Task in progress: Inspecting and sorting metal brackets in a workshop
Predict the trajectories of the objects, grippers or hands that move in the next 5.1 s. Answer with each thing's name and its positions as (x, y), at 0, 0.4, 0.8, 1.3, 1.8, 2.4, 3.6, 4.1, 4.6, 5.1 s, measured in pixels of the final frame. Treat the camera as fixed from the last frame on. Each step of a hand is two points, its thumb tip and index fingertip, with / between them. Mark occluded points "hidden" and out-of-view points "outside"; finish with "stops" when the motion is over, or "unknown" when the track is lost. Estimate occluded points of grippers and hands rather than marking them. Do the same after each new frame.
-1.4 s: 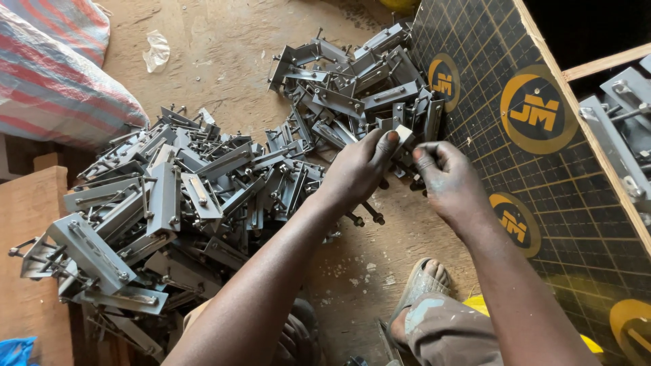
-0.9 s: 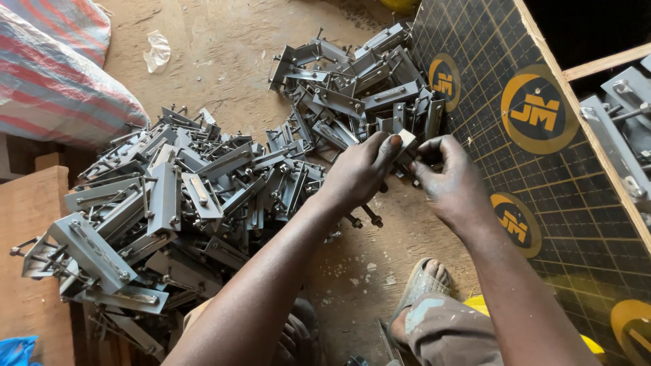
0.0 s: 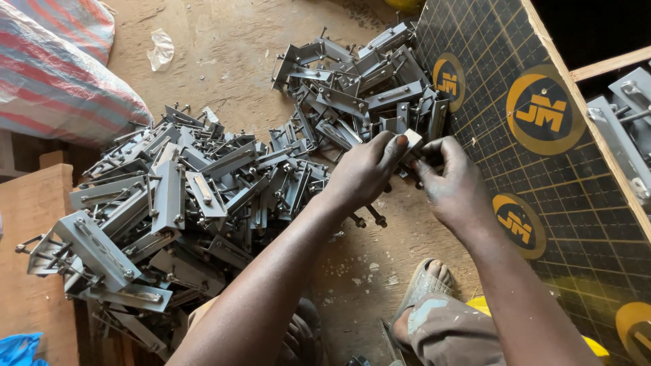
grey metal angle bracket with bolts: (388, 173) (387, 171) (388, 172) (387, 171) (365, 150) (379, 175) (378, 168) (385, 158) (381, 167) (379, 171)
left hand: (404, 134)/(399, 154) (401, 133)/(397, 153) (402, 135)/(398, 155) (402, 130)/(399, 153) (340, 101)/(380, 115) (378, 119)/(396, 158) (385, 121)/(391, 148) (391, 120)/(389, 136) (383, 117)/(391, 141) (386, 121)/(388, 159)
right hand: (417, 159)/(421, 149) (416, 154)/(420, 152) (413, 163)/(419, 153) (420, 146)/(419, 156) (412, 143)/(408, 141) (413, 157)/(412, 143) (414, 154)/(420, 174) (424, 145)/(413, 176) (415, 147)/(421, 162) (411, 154)/(422, 175)

